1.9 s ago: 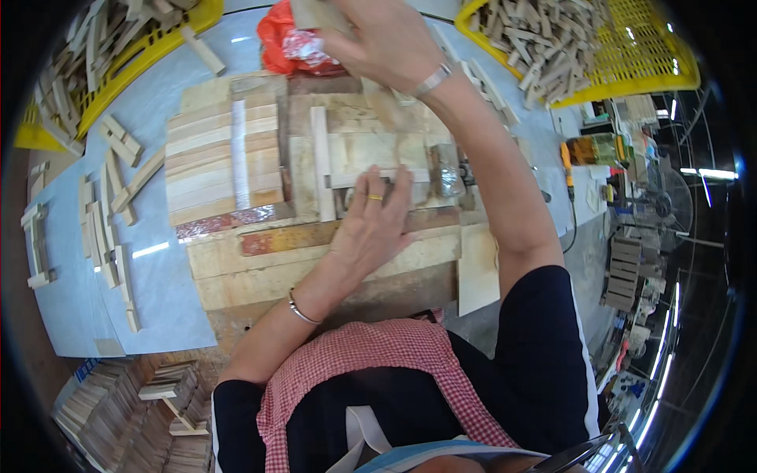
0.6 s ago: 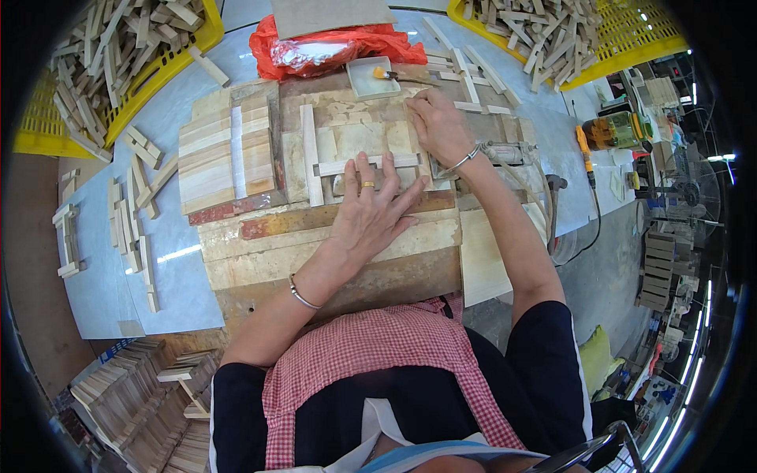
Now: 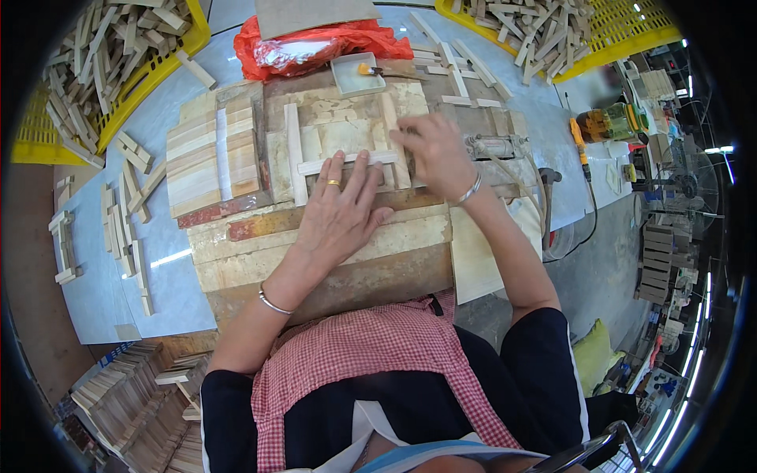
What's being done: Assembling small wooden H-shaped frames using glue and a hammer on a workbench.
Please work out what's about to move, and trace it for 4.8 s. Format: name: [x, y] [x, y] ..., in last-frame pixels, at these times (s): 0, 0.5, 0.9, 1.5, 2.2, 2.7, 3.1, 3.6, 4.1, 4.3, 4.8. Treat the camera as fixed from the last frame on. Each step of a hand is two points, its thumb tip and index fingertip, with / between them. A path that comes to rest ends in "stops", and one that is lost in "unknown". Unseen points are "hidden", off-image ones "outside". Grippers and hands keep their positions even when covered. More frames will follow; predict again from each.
claw hammer: [549, 189] [549, 189] [549, 189] [549, 189] [549, 189] [549, 189] [549, 189] [567, 176] [427, 153] [421, 159] [322, 161]
white cloth rag: hidden [499, 212] [498, 213] [495, 213] [394, 158] [311, 134] [492, 225] stops
wooden H-frame with notched crossbar: [348, 161] [365, 98] [346, 144] [339, 155] [346, 161] [358, 158] [345, 159] [347, 159] [347, 161] [347, 160] [357, 157]
left hand: [381, 208]/[377, 164] [352, 116]/[352, 105] [338, 173]/[345, 169] [345, 170]/[354, 144] [382, 216]/[352, 156] [387, 220]/[362, 178] [379, 215]/[360, 158] [378, 214]/[363, 159] [380, 215]/[363, 159] [382, 217]/[362, 162] [388, 220]/[367, 174]
right hand: [415, 149]/[398, 134] [501, 209]/[497, 189] [489, 222]/[499, 198] [492, 215]/[494, 201] [403, 161]/[396, 147] [320, 154]/[315, 146] [531, 210]/[537, 195] [563, 195]/[569, 187] [448, 189]/[448, 158] [442, 189]/[446, 159] [364, 186]/[350, 155]

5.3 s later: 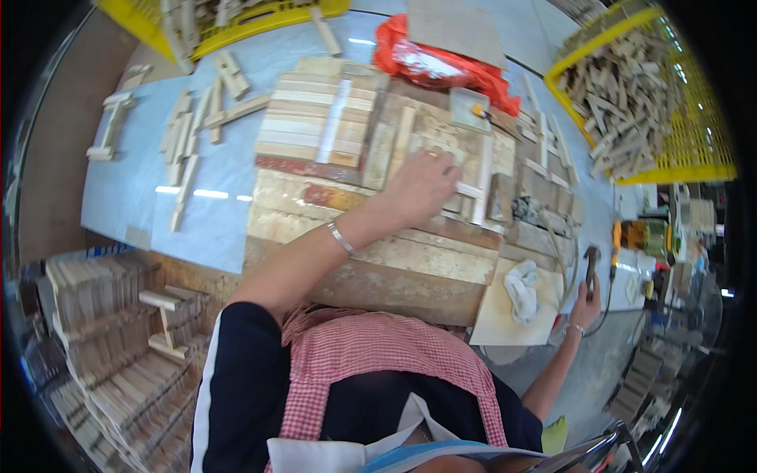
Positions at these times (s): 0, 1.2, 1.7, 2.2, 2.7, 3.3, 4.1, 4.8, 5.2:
claw hammer: [591, 266] hidden [579, 275] stops
wooden H-frame with notched crossbar: [440, 177] [167, 321] stops
wooden H-frame with notched crossbar: hidden hidden [544, 141] [544, 141] [544, 141] [558, 123] [427, 179] [426, 181] [438, 183]
wooden side strip: hidden hidden [273, 151] [406, 140] [399, 133] [401, 145] [404, 139] [401, 155] [401, 155]
wooden side strip: hidden hidden hidden hidden hidden hidden hidden [306, 81] [350, 31]
left hand: [449, 194]/[448, 178] [172, 324]/[166, 321] [171, 323]/[164, 319] [142, 298]/[135, 290] [376, 170]/[405, 149] [373, 172]/[401, 149] [391, 180]/[408, 151] [453, 249]/[453, 198] [451, 248]/[456, 195]
right hand: [581, 284]/[591, 274] [383, 166]/[372, 147] [305, 154]/[304, 145] [403, 122]/[414, 95] [394, 139]/[403, 113] [549, 150]/[551, 148] [453, 189]/[456, 184] [321, 82]/[334, 76] [367, 49]/[361, 20]

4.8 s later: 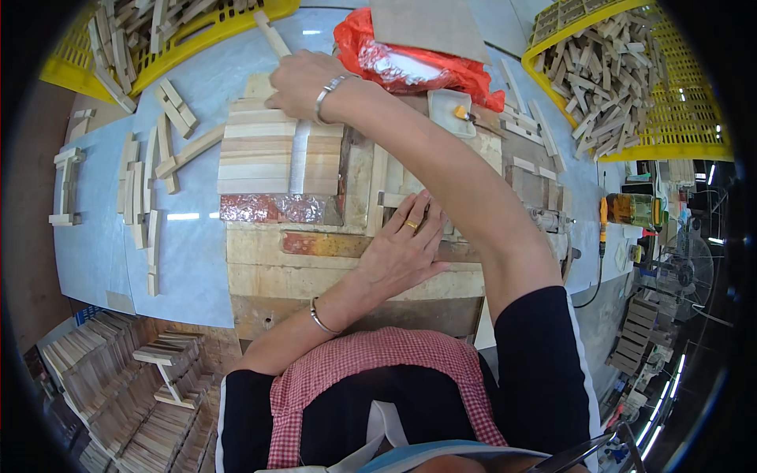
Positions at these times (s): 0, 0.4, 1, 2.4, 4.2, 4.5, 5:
white cloth rag: [516, 287] [516, 287] [516, 287] [511, 279] [515, 282] [517, 281] [508, 250]
wooden H-frame with notched crossbar: [408, 202] [422, 203] [430, 204] [423, 203] [447, 182] [438, 197] [425, 203]
wooden side strip: [377, 189] [377, 189] [377, 189] [378, 180] [391, 150] [389, 167] [378, 178]
wooden side strip: [254, 104] [298, 38] [475, 175] [467, 190] [489, 188] [475, 192] [467, 191]
left hand: [444, 266]/[438, 213] [441, 265]/[441, 211] [441, 261]/[445, 204] [436, 259]/[459, 218] [431, 174]/[440, 173] [434, 209]/[442, 197] [436, 235]/[432, 195]
right hand: [272, 103]/[285, 92] [320, 58]/[309, 22] [469, 149]/[477, 122] [510, 284]/[516, 270] [504, 284]/[516, 267] [502, 290]/[511, 270] [496, 242]/[500, 224]

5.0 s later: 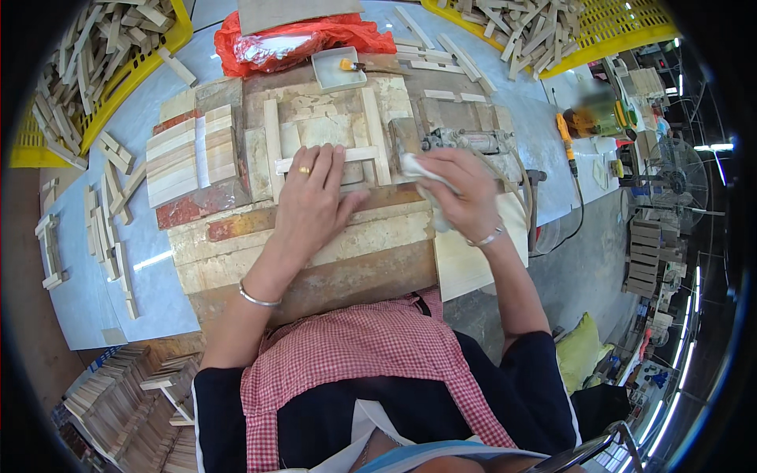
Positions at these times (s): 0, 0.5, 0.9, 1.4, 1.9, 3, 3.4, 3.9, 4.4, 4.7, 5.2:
white cloth rag: [422, 177] [278, 180] [276, 183] [480, 223] [477, 236] stops
wooden H-frame with notched crossbar: [326, 158] [336, 163] [338, 163] [332, 154] [172, 183] [174, 395] [171, 396] hidden hidden hidden [167, 402]
wooden side strip: [376, 136] [378, 127] [381, 128] [382, 133] [211, 106] hidden hidden hidden hidden hidden hidden
wooden side strip: hidden hidden hidden hidden hidden [155, 207] [169, 169] [282, 140] [268, 132] [278, 132] [276, 139]
left hand: [358, 190]/[339, 151] [366, 218]/[346, 185] [367, 221]/[349, 193] [358, 188]/[346, 153] [193, 196]/[181, 168] [181, 394]/[171, 391] [174, 392]/[165, 390] [131, 341]/[122, 327] [266, 182]/[273, 147] stops
right hand: [426, 179]/[422, 159] [298, 169]/[288, 166] [288, 178]/[284, 173] [479, 211]/[485, 196] [493, 195]/[495, 177] [187, 207]/[185, 200] [199, 167]/[184, 148] [280, 114]/[281, 95] [274, 127]/[275, 108] [478, 69]/[479, 62] [480, 72]/[478, 67]

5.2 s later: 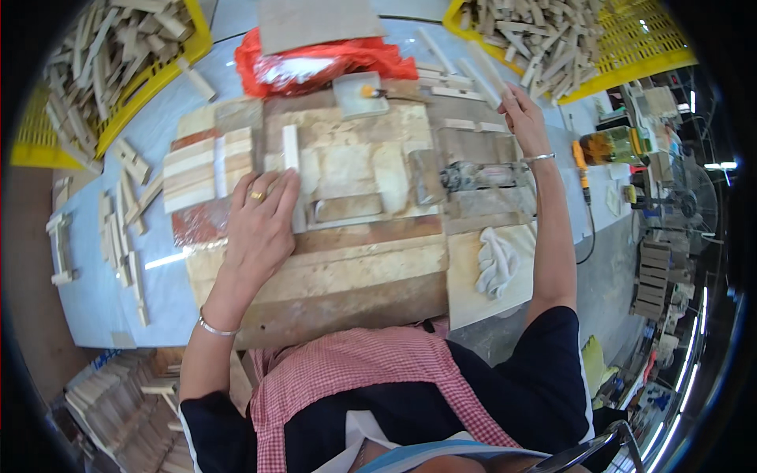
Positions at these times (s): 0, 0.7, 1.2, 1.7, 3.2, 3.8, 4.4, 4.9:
white cloth rag: [496, 263] [496, 263] [496, 263] [496, 263] [496, 263] [496, 263] [484, 256] [372, 152]
wooden H-frame with notched crossbar: [488, 77] [333, 190] [349, 186] [336, 194] [350, 191] [345, 189] stops
wooden side strip: hidden hidden hidden hidden [410, 182] [395, 171] [392, 166] [396, 172]
left hand: [276, 210]/[291, 175] [273, 211]/[291, 172] [342, 216]/[334, 176] [398, 249]/[379, 196] [387, 244]/[375, 190] [392, 252]/[403, 209] [384, 241]/[375, 191] [381, 242]/[367, 201]
right hand: [496, 100]/[494, 94] [387, 189]/[363, 184] [389, 183]/[358, 158] [231, 140]/[231, 129] [389, 135]/[396, 115] [382, 131]/[384, 118] [486, 253]/[493, 235] [383, 161]/[382, 148]

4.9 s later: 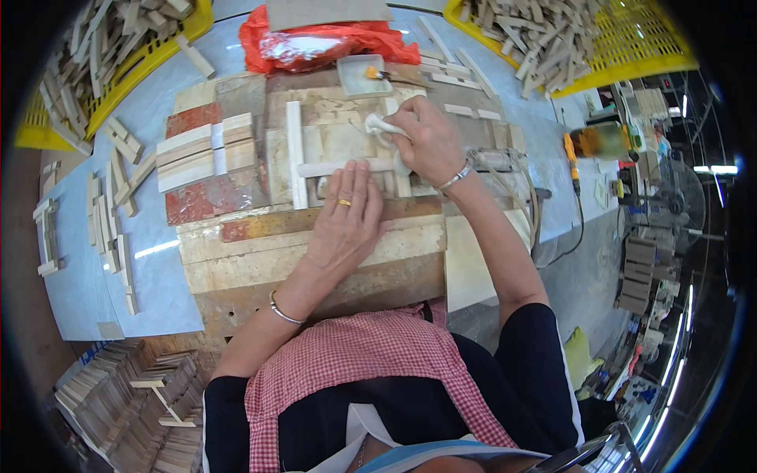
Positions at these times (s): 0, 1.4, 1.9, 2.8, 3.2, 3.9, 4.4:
white cloth rag: [382, 128] [473, 227] [480, 229] [310, 185] [393, 152] [495, 236] hidden
wooden H-frame with notched crossbar: [345, 167] [372, 161] [346, 151] [354, 167] [355, 158] [153, 327] [168, 399]
wooden side strip: [297, 155] [334, 134] [300, 136] [294, 150] [299, 146] hidden hidden
wooden side strip: [399, 151] [427, 161] [397, 139] [400, 138] [403, 141] [142, 284] hidden
left hand: [381, 222]/[369, 180] [344, 171]/[357, 174] [355, 159]/[359, 145] [386, 225]/[367, 197] [381, 189]/[366, 161] [178, 319]/[157, 315] [172, 393]/[163, 393]
right hand: [387, 140]/[387, 127] [462, 233]/[480, 206] [477, 225]/[484, 207] [314, 181]/[307, 176] [396, 132]/[399, 116] [495, 180]/[493, 163] [303, 154]/[290, 143]

